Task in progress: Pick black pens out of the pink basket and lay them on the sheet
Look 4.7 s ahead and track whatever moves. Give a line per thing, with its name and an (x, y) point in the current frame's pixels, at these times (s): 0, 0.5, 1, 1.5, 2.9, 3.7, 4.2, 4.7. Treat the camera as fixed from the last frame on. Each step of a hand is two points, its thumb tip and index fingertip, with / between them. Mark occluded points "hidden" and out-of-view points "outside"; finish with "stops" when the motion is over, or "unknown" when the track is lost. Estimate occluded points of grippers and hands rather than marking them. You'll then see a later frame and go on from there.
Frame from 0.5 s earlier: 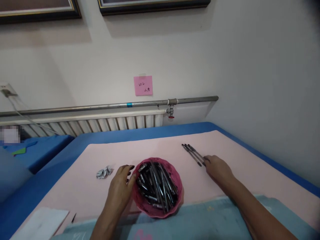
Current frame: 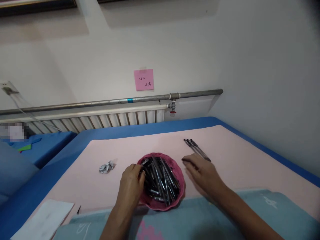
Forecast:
left hand: (142, 170)/(146, 169) (147, 176)/(150, 179) (159, 181)/(156, 179) (160, 181)/(157, 180) (159, 179)/(158, 179) (159, 178)/(159, 180) (158, 176)/(158, 179) (152, 166)/(153, 167)
right hand: (186, 161)/(181, 161) (170, 182)/(164, 182) (176, 172)/(172, 172) (175, 174)/(170, 167) (170, 173)/(168, 169) (169, 174)/(164, 169) (168, 172)/(165, 170) (167, 166)/(170, 170)

